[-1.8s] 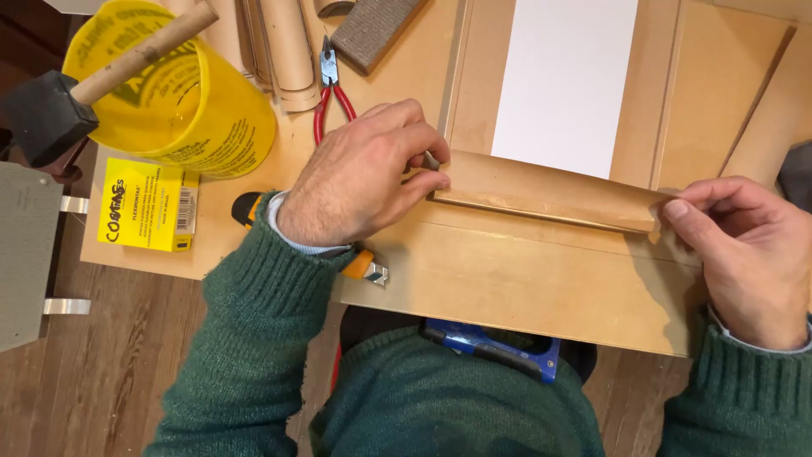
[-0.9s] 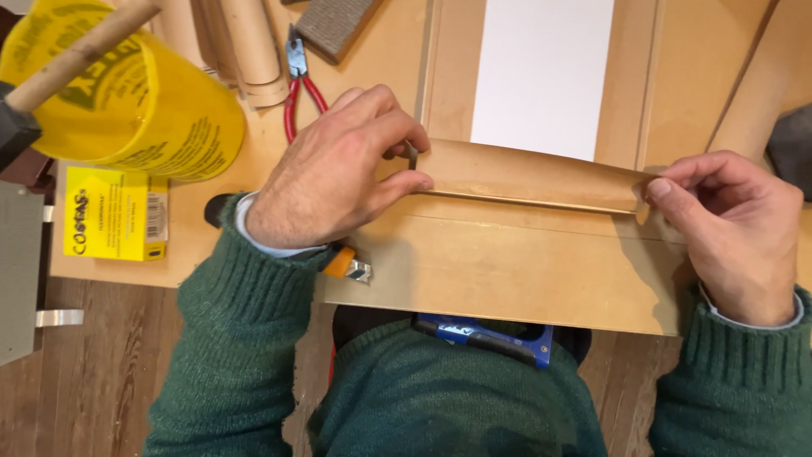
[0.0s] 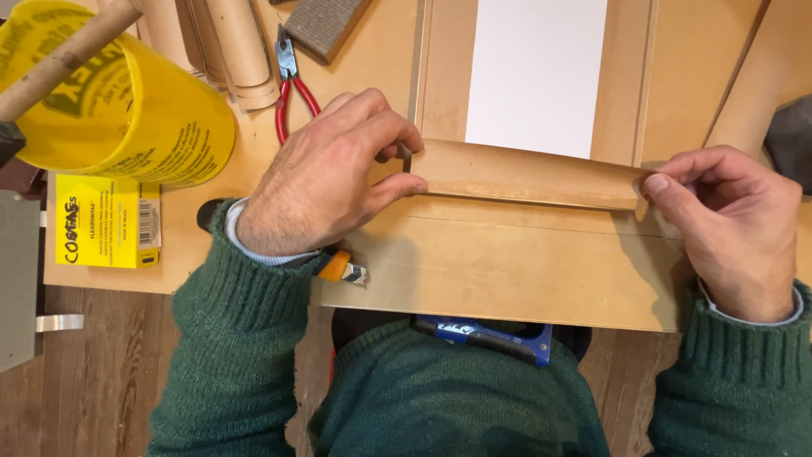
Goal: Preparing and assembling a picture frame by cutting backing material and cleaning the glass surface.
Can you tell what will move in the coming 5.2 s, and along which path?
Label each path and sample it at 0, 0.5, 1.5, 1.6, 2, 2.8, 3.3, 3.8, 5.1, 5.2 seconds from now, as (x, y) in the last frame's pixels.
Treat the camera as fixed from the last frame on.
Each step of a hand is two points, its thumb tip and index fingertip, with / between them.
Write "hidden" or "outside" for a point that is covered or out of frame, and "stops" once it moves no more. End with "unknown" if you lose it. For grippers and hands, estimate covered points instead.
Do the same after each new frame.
left hand: (421, 190)/(404, 150) (411, 163)/(397, 132) (464, 283)/(431, 189) (461, 281)/(431, 190) (566, 346)/(546, 242) (546, 305)/(521, 205) (548, 309)/(530, 210) (543, 309)/(528, 211) (490, 295)/(471, 205) (488, 295)/(471, 207)
right hand: (654, 180)/(659, 177) (655, 181)/(661, 175) (645, 180)/(652, 175) (646, 181)/(652, 175) (647, 179)/(656, 174) (630, 188)/(639, 165) (626, 181)/(633, 173) (630, 182)/(635, 176) (612, 210)/(644, 169) (613, 211)/(643, 170)

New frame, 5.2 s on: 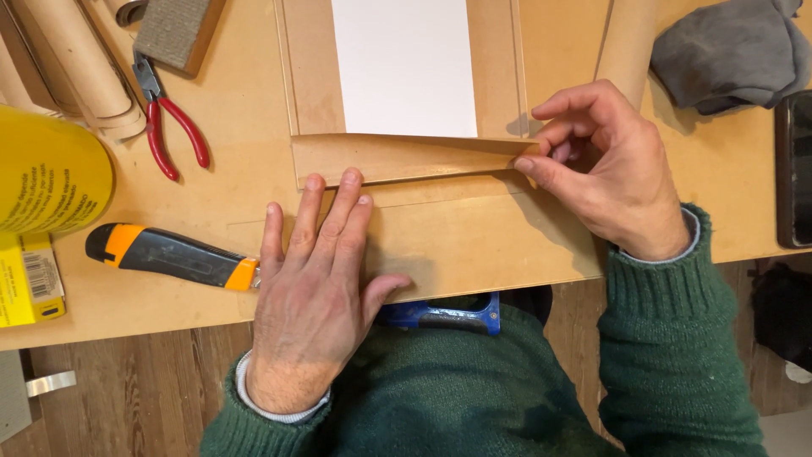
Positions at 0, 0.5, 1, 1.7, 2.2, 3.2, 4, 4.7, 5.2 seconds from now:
brown paper tape strip: (410, 156) (410, 159) (405, 158) (401, 154) (395, 150) (401, 132) stops
left hand: (407, 282)/(362, 196) (406, 281)/(361, 198) (406, 279)/(362, 196) (406, 277)/(362, 196) (392, 270)/(335, 187) (367, 292)/(297, 231) (360, 302)/(300, 253) (312, 311)/(258, 292) (309, 226)/(267, 197)
right hand: (523, 164)/(542, 113) (524, 165)/(543, 117) (521, 161)/(542, 118) (514, 162)/(536, 122) (501, 197)/(524, 155) (552, 107)/(625, 20) (535, 171)/(608, 39) (305, 95)/outside (538, 55)/outside

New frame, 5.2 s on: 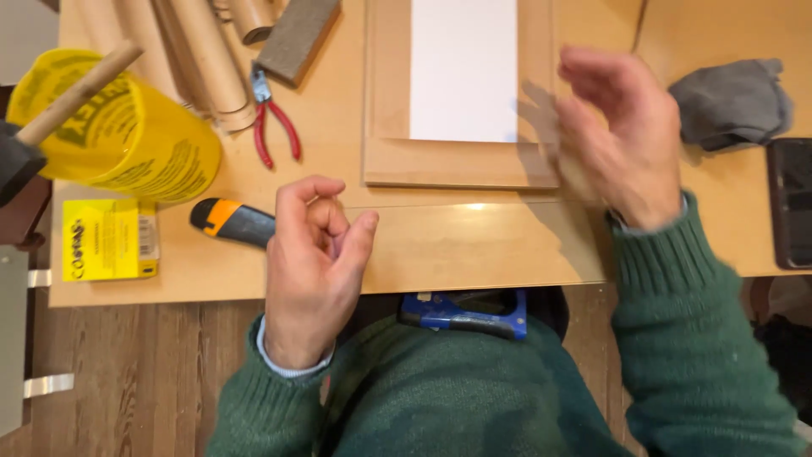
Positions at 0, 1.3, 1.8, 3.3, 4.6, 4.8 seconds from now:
left hand: (370, 217)/(338, 189) (392, 80)/(372, 111) (385, 79)/(370, 108) (388, 83)/(367, 114) stops
right hand: (562, 104)/(575, 61) (544, 176)/(556, 164) (434, 185)/(450, 181) (580, 155)/(615, 139) (584, 126)/(606, 111) (578, 136)/(603, 116)

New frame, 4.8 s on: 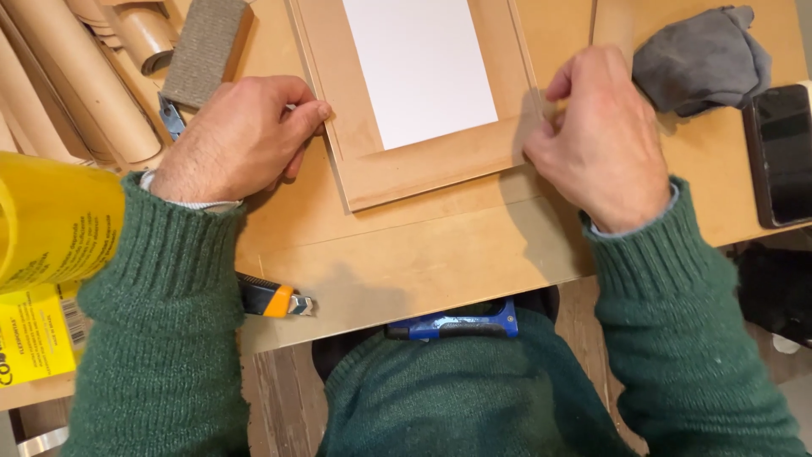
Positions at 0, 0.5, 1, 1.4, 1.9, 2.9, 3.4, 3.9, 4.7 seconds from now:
left hand: (323, 102)/(310, 137) (324, 101)/(310, 135) (321, 104)/(308, 138) (317, 107)/(303, 138) (312, 110)/(306, 136) (304, 182)/(277, 168) (291, 109)/(286, 149) (294, 111)/(285, 137) (293, 111)/(285, 139)
right hand: (544, 117)/(566, 92) (541, 102)/(566, 70) (547, 135)/(572, 103) (534, 166)/(543, 146) (384, 237)/(398, 199) (591, 162)/(612, 147) (536, 160)/(512, 146) (376, 213)/(346, 214) (372, 213)/(346, 218)

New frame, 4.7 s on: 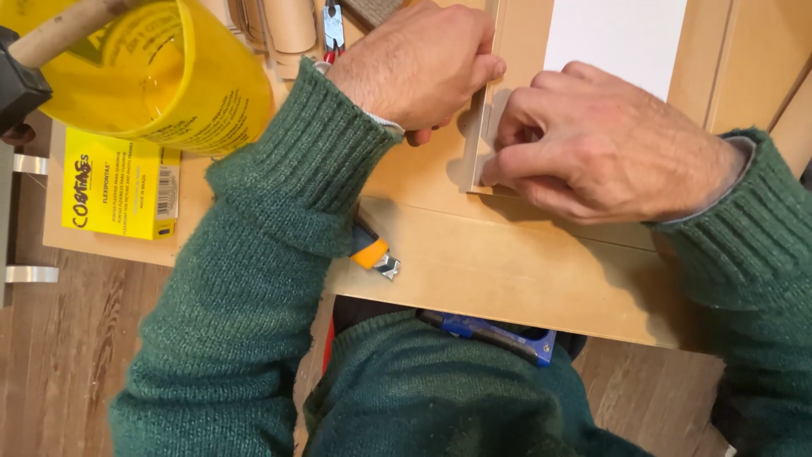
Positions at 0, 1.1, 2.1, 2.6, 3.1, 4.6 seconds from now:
gray cleaning cloth: outside outside outside outside outside (676, 160)
left hand: (496, 58)/(463, 82) (504, 56)/(475, 82) (508, 53)/(475, 76) (525, 51)/(482, 79) (525, 49)/(484, 75) (518, 48)/(484, 81)
right hand: (520, 188)/(492, 182) (514, 163)/(518, 160) (501, 194)/(520, 186) outside outside (671, 181)/(702, 156)

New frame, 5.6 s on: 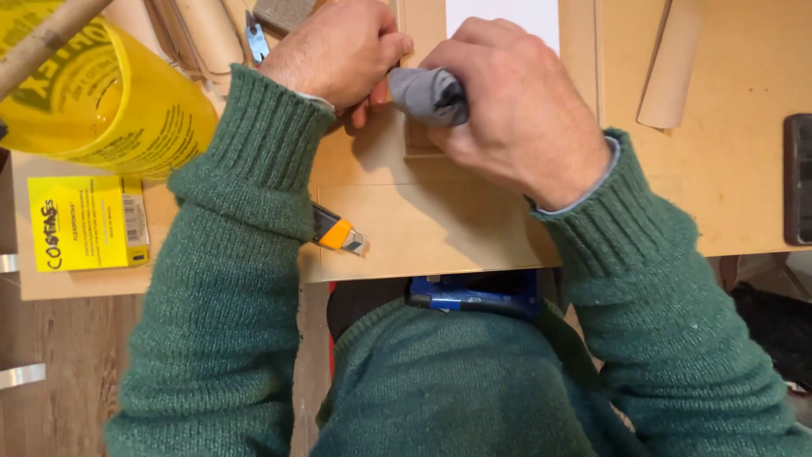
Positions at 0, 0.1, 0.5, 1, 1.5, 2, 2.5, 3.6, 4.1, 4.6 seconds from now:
gray cleaning cloth: (431, 96) (402, 116) (412, 172) (488, 176) (794, 106) (771, 91) stops
left hand: (407, 39)/(388, 76) (408, 37)/(387, 75) (412, 49)/(396, 79) (420, 47)/(396, 84) (418, 49)/(398, 78) (419, 45)/(401, 76) (419, 47)/(399, 76) (415, 46)/(395, 78) (402, 49)/(392, 83) (309, 66)/(313, 65)
right hand: (440, 123)/(435, 85) (418, 135)/(407, 92) (427, 175)/(414, 144) (478, 187)/(477, 149) (747, 120)/outside (640, 127)/(677, 128) (615, 139)/(653, 142) (615, 96)/(646, 95) (625, 98)/(610, 108) (545, 204)/(514, 194)

